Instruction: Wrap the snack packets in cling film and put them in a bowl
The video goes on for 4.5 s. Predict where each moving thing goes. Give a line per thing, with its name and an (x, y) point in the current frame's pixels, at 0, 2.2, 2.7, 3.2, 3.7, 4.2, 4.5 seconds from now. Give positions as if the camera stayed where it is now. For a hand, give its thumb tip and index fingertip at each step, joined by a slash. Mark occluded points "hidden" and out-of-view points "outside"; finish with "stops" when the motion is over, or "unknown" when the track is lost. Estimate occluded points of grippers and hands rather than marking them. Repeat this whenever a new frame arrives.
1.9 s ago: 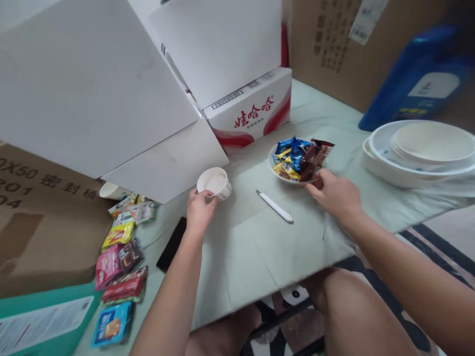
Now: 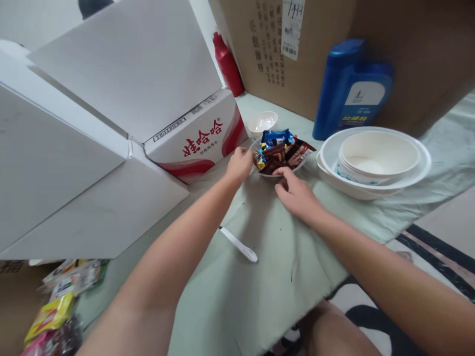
pink scalloped plastic bowl: hidden (65, 236) (65, 236) (75, 230) (44, 244) outside outside
film-wrapped green-edged cracker packet: hidden (75, 221) (75, 221) (75, 226) (53, 232) outside outside
film-wrapped dark brown snack packet: hidden hidden (23, 249) (49, 233) (31, 235) outside outside
left hand: (250, 149)/(250, 150) outside outside outside/(61, 343) outside/(45, 355) outside outside

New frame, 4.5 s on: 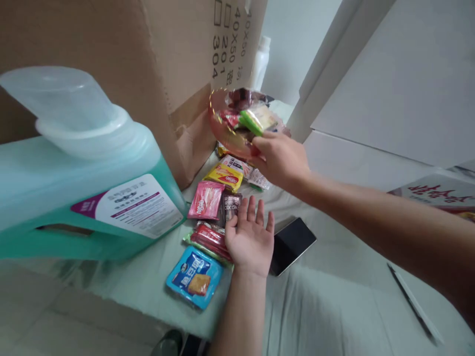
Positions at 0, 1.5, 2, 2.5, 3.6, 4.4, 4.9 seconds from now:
pink scalloped plastic bowl: (243, 122) hidden (401, 245) (391, 234) stops
white paper bowl with teal print: (245, 132) (245, 132) (245, 132) (245, 132) (253, 128) (259, 133) (282, 130)
film-wrapped green-edged cracker packet: (258, 120) (275, 196) stops
film-wrapped dark brown snack packet: (243, 99) (259, 167) stops
left hand: (237, 212)/(244, 200) (248, 212)/(248, 236) (256, 213)/(259, 234) (234, 210)/(246, 202) (231, 211)/(236, 199) (231, 210)/(234, 204) (231, 207)/(235, 214)

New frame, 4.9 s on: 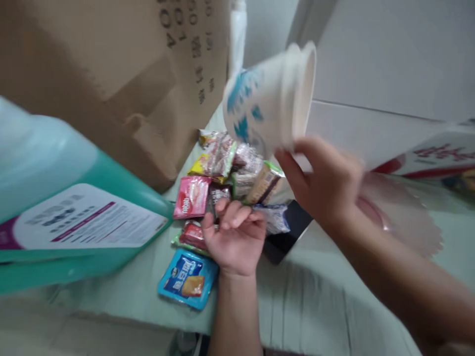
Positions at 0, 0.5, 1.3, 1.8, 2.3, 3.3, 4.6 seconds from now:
white paper bowl with teal print: (258, 103) (445, 184) outside outside outside outside hidden
white paper bowl with teal print: (298, 94) (457, 160) outside outside outside outside hidden
left hand: (214, 204)/(219, 212) (396, 241)/(364, 225) outside outside outside (424, 284)/(416, 290) (299, 235)/(305, 250)

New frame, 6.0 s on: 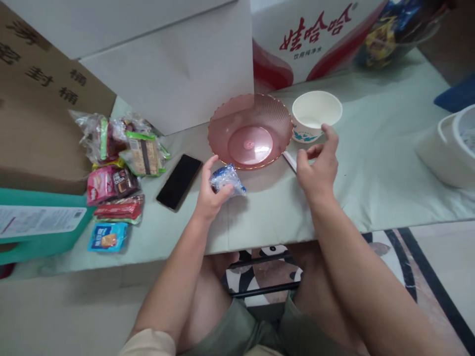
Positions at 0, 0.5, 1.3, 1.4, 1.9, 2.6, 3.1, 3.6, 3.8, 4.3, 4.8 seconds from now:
white paper bowl with teal print: (316, 116) (346, 99) (220, 151) (219, 146) stops
white utility knife: (290, 161) (290, 161) (290, 161) (290, 161) (294, 196) (232, 197) (274, 186) (250, 200) stops
blue cookie packets: (226, 181) (229, 171) (182, 185) (182, 185) (211, 192) (224, 188) (220, 185) (226, 188) (225, 188) (226, 196) (224, 197)
sheet of clear cling film: (229, 182) (229, 171) (175, 187) (175, 188) (204, 196) (219, 193) (214, 189) (218, 193) (217, 194) (206, 198) (205, 199)
left hand: (234, 186)/(221, 159) (238, 176)/(228, 152) (188, 184)/(184, 173) (189, 186)/(184, 172) (213, 196)/(214, 174) (227, 196)/(225, 173) (227, 198)/(218, 170) (222, 190)/(220, 189) (222, 192)/(220, 193) (197, 179)/(200, 186) (203, 183)/(196, 187)
right hand: (300, 154)/(314, 129) (336, 134)/(338, 137) (227, 182)/(225, 169) (237, 182)/(237, 169) (298, 206)/(297, 200) (247, 201)/(242, 198) (285, 189)/(284, 180) (239, 202)/(237, 189) (235, 203)/(234, 188) (240, 200)/(237, 188) (248, 193)/(250, 191)

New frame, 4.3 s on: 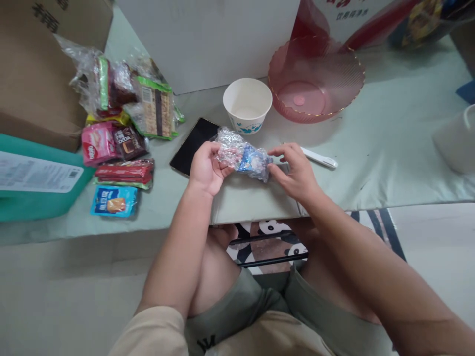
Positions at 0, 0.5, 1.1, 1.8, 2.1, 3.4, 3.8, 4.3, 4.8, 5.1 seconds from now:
blue cookie packets: (252, 161) (250, 162) (262, 160) (262, 165) (259, 165) hidden (300, 100) (304, 94) stops
sheet of clear cling film: (240, 155) (241, 156) (264, 158) (265, 149) (254, 147) (235, 171) (232, 173) (251, 177) (264, 184) (261, 191)
left hand: (221, 139)/(223, 149) (228, 146)/(219, 149) (240, 168)/(230, 141) (229, 122)/(225, 130) (220, 113)/(220, 121) (191, 112)/(189, 125) (203, 123)/(200, 132) (212, 132)/(212, 139) (261, 189)/(260, 168) (251, 220)/(259, 196)
right hand: (267, 166)/(264, 154) (279, 158)/(280, 157) (308, 160)/(307, 150) (310, 123)/(306, 128) (287, 153)/(276, 146) unknown

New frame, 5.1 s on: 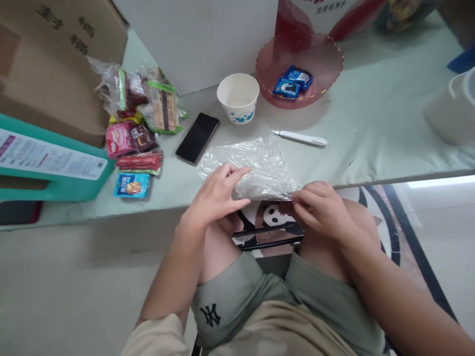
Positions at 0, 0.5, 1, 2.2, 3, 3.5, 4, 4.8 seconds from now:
sheet of clear cling film: (252, 170) (248, 173) (241, 190) (260, 184) (278, 184) (280, 175) (273, 172) (273, 171)
left hand: (245, 196)/(251, 176) (231, 194)/(233, 193) (219, 213)/(198, 225) (222, 205)/(209, 208) (248, 196)/(250, 177) (250, 173)/(245, 160) (231, 160)/(228, 153) (223, 150)/(223, 155)
right hand: (296, 199)/(291, 204) (286, 207)/(284, 208) (277, 201)/(266, 194) (303, 168)/(310, 173) (318, 153)/(319, 162) (329, 149)/(331, 155) (319, 144)/(326, 151) (328, 148)/(331, 149)

